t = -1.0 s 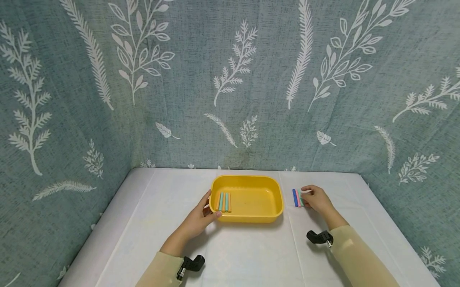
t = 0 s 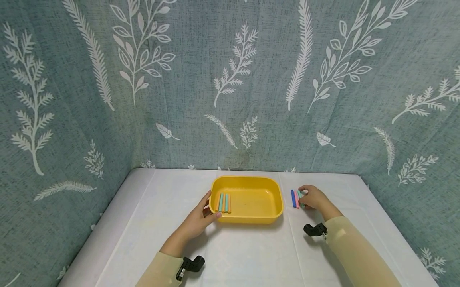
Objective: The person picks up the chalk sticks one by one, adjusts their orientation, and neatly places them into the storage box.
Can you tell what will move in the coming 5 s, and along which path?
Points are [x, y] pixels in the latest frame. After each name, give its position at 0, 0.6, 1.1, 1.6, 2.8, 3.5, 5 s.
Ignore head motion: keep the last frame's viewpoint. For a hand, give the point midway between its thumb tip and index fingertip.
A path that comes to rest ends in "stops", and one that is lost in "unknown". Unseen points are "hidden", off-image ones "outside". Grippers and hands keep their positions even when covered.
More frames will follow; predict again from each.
mint green chalk stick: [302, 199] [305, 200] [306, 196] [304, 194] [270, 186] [250, 189] [236, 201]
right hand: [293, 195] [297, 194] [298, 191] [295, 187] [263, 180] [243, 184] [229, 197]

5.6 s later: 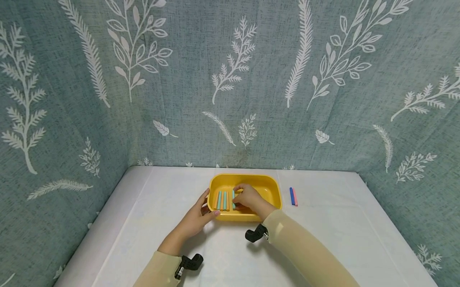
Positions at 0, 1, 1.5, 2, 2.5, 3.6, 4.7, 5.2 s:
right hand: [227, 196] [230, 192] [242, 186] [255, 182] [271, 181] [290, 186] [288, 192] [287, 193]

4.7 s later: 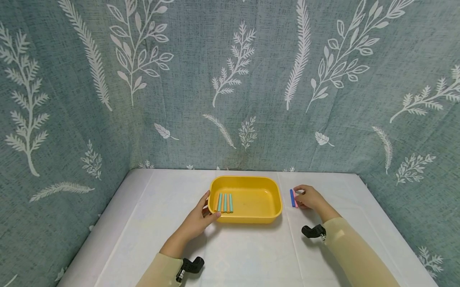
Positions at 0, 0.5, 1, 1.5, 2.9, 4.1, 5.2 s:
pink chalk stick: [295, 199] [295, 198] [298, 199] [302, 202] [282, 190] [248, 195] [235, 203]
right hand: [288, 194] [288, 195] [291, 196] [294, 197] [275, 183] [240, 189] [229, 199]

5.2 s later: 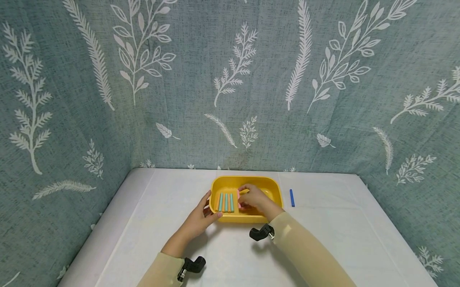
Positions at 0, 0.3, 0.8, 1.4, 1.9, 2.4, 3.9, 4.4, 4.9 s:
right hand: [232, 196] [230, 197] [230, 197] [230, 198] [230, 197] [234, 192] [270, 186] [283, 186] [286, 190]

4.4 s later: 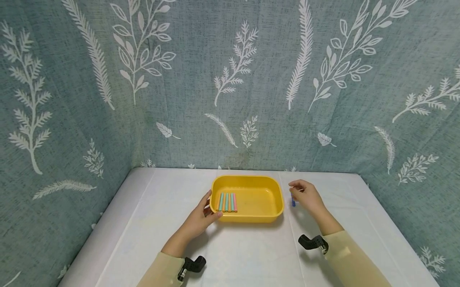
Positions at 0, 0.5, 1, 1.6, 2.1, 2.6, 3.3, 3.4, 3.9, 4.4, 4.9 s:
dark blue chalk stick: [293, 199] [293, 199] [293, 199] [293, 198] [296, 195] [296, 190] [280, 185] [276, 185] [257, 189] [247, 193] [243, 198]
right hand: [283, 186] [287, 190] [286, 191] [283, 193] [286, 191] [287, 184] [271, 179] [267, 180] [248, 182] [239, 186] [234, 192]

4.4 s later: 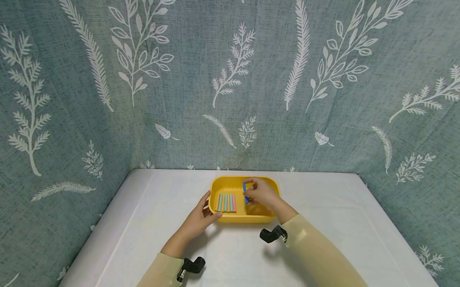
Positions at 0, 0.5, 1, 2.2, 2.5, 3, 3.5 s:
dark blue chalk stick: [246, 193] [241, 198] [240, 200] [239, 203] stops
right hand: [237, 187] [233, 192] [232, 196] [232, 196] [231, 195] [236, 192] [250, 190]

